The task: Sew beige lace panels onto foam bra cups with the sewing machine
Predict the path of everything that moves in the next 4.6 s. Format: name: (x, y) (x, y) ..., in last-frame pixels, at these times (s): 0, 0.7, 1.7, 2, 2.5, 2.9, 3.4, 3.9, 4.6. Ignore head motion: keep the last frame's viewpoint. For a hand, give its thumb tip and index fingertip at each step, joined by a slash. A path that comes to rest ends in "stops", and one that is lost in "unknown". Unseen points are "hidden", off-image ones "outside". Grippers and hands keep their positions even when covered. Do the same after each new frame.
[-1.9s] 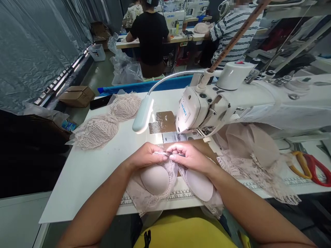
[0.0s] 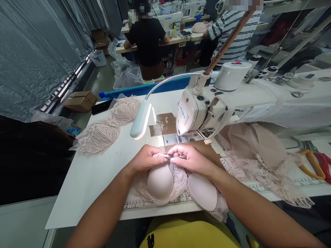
beige lace bra with foam cups: (178, 183) (183, 185) (184, 184) (183, 186) (176, 200) (165, 216) (70, 133) (109, 126) (143, 144)
small dark thread snips: (175, 156) (175, 155) (176, 156) (176, 157) (201, 162) (205, 166) hidden hidden (277, 190)
beige foam cup piece with loose lace: (256, 153) (256, 153) (256, 153) (256, 153) (256, 153) (256, 153) (256, 153) (256, 153) (285, 168)
left hand: (168, 160)/(169, 161) (170, 163)/(166, 163) (169, 160)/(167, 165) (169, 161)/(163, 167) (155, 142)/(162, 156) (161, 168)/(156, 168) (84, 140)/(88, 140) (114, 140)/(108, 127) (245, 185)/(237, 170)
right hand: (170, 160)/(168, 157) (169, 159)/(170, 158) (170, 159)/(167, 158) (170, 159)/(167, 158) (194, 168)/(192, 153) (197, 165)/(200, 170) (128, 128)/(120, 126) unknown

